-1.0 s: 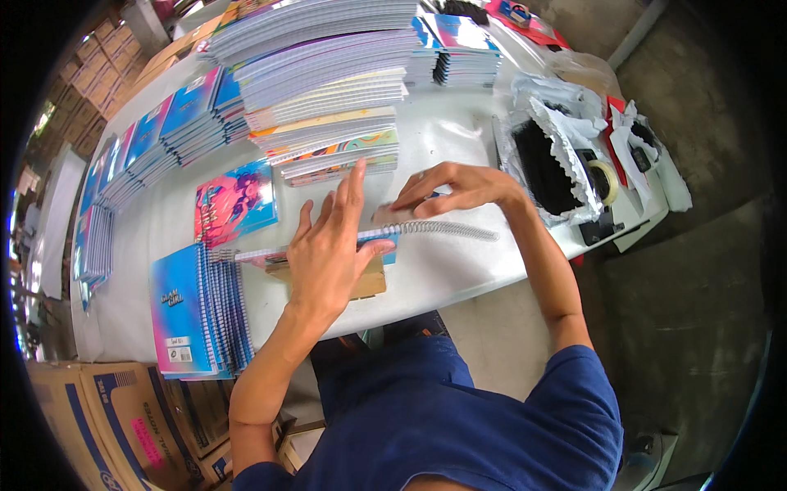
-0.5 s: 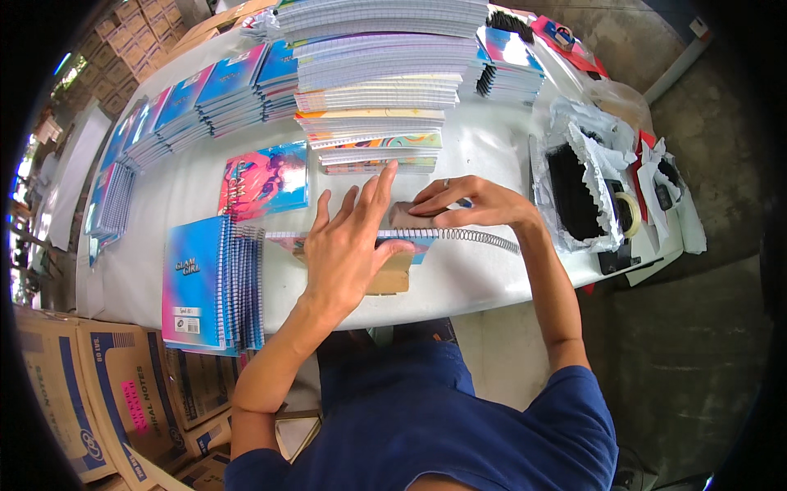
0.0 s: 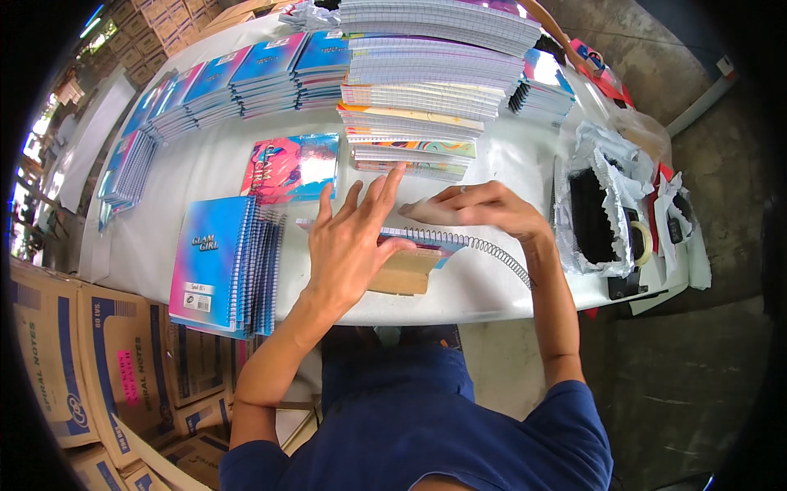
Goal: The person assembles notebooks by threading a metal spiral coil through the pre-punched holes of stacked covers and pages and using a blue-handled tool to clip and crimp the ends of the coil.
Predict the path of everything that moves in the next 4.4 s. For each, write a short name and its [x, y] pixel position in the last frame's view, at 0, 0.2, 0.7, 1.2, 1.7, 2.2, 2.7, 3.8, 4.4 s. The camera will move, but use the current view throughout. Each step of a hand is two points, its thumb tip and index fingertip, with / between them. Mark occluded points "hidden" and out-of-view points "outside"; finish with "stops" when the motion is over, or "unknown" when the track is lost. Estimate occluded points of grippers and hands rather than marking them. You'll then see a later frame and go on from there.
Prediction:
pink and blue Glam Girl notebook: [384, 241] [381, 241] [378, 235] [376, 234] [395, 238] [393, 239] [352, 195] [365, 214] [199, 183]
metal spiral coil: [453, 238] [445, 238] [430, 233] [396, 226] [403, 225] [403, 230] [374, 174] [417, 239] [161, 162]
brown rubbing pad: [428, 212] [414, 218] [403, 211] [383, 193] [390, 196] [386, 200] [561, 192] [544, 201] [544, 201]
blue-handled pliers: [508, 214] [508, 214] [508, 214] [508, 214] [508, 214] [508, 214] [508, 214] [438, 302] [493, 208]
left hand: [407, 246]/[401, 164] [402, 246]/[395, 164] [383, 241]/[366, 160] [354, 230]/[278, 166] [353, 224]/[299, 168] [344, 226]/[319, 170] [256, 201]/[284, 149] [386, 263]/[401, 222] [124, 267]/[120, 202]
right hand: [470, 222]/[444, 216] [453, 224]/[436, 218] [438, 208]/[417, 206] [400, 212]/[391, 208] [416, 197]/[396, 202] [412, 209]/[403, 197] [511, 211]/[517, 192] [434, 302]/[421, 285] [374, 231]/[392, 131]

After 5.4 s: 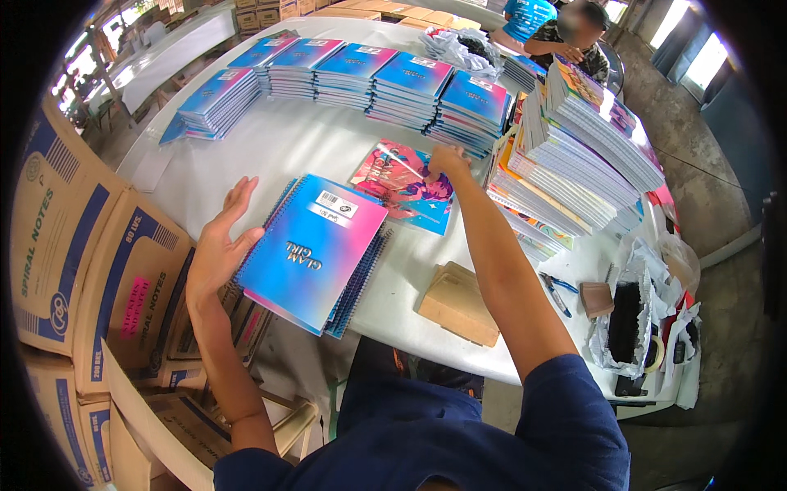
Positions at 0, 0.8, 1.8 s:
unbound pink and blue notebook: [403, 184] [518, 229] [464, 284]
left hand: [264, 233]/[255, 180] [467, 225]/[472, 216] [438, 271]/[409, 201]
right hand: [435, 172]/[435, 157] [562, 296]/[569, 267] [615, 289]/[617, 285]

